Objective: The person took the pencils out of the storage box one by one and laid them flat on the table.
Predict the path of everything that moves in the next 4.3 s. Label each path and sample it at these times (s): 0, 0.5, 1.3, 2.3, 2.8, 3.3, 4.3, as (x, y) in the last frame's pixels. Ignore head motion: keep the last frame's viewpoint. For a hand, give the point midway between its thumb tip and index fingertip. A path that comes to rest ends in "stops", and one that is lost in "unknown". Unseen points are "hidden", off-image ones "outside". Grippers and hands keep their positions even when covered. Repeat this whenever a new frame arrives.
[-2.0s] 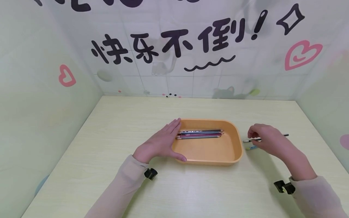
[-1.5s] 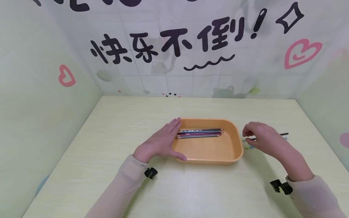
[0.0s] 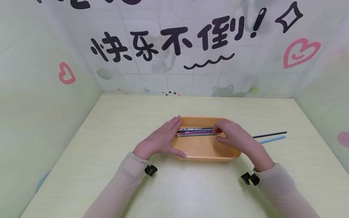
gray-green pencil: (199, 135) (199, 135) (199, 135) (199, 136) (199, 140) (201, 143) (202, 143)
right hand: (212, 136) (204, 137) (199, 138) (197, 140) (199, 139) (200, 142) (201, 145)

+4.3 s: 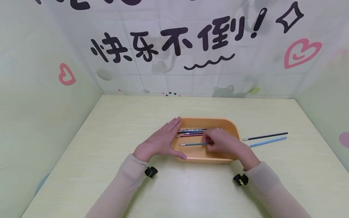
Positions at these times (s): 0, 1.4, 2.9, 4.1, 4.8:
gray-green pencil: (203, 144) (245, 142) (266, 148) stops
right hand: (201, 146) (243, 143) (263, 148) (262, 146) (242, 136)

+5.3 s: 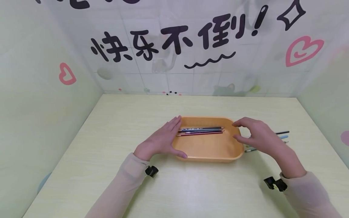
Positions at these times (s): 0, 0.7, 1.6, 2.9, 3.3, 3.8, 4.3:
red pencil: (200, 134) (200, 134) (200, 134) (204, 145) (204, 143) (207, 145) (211, 144)
right hand: (229, 132) (208, 137) (193, 139) (198, 145) (198, 145) (200, 146) (207, 145)

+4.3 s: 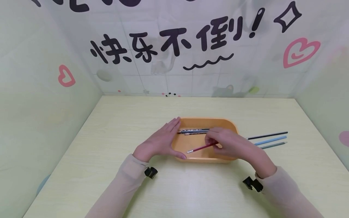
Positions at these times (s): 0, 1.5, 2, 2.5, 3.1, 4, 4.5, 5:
red pencil: (209, 145) (264, 147) (267, 150) (268, 151) stops
right hand: (205, 146) (258, 149) (260, 151) (261, 153) (262, 153) (257, 151) (253, 147) (247, 143)

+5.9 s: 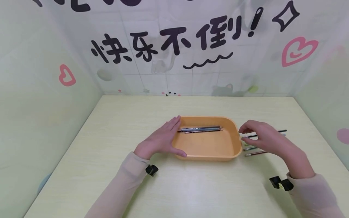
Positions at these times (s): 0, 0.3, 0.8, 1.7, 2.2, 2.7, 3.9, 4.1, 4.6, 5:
dark navy pencil with white eraser: (203, 131) (203, 131) (203, 131) (203, 131) (203, 131) (203, 131) (206, 138) (206, 138) (205, 141) (208, 139)
right hand: (236, 136) (231, 136) (224, 136) (209, 137) (203, 135) (199, 134) (198, 136) (198, 139) (198, 143) (200, 141)

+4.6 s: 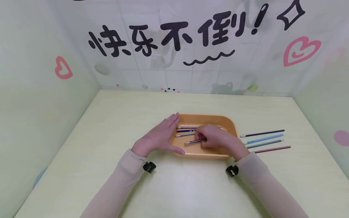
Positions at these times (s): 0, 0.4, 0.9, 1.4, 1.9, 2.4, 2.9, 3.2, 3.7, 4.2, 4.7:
dark navy pencil with white eraser: (204, 139) (207, 138) (212, 140) (226, 142) (247, 141) (264, 144) (273, 149) (274, 151) (272, 153) stops
right hand: (196, 141) (199, 140) (204, 143) (218, 145) (237, 145) (254, 146) (262, 151) (262, 153) (261, 154) (260, 153) (259, 153)

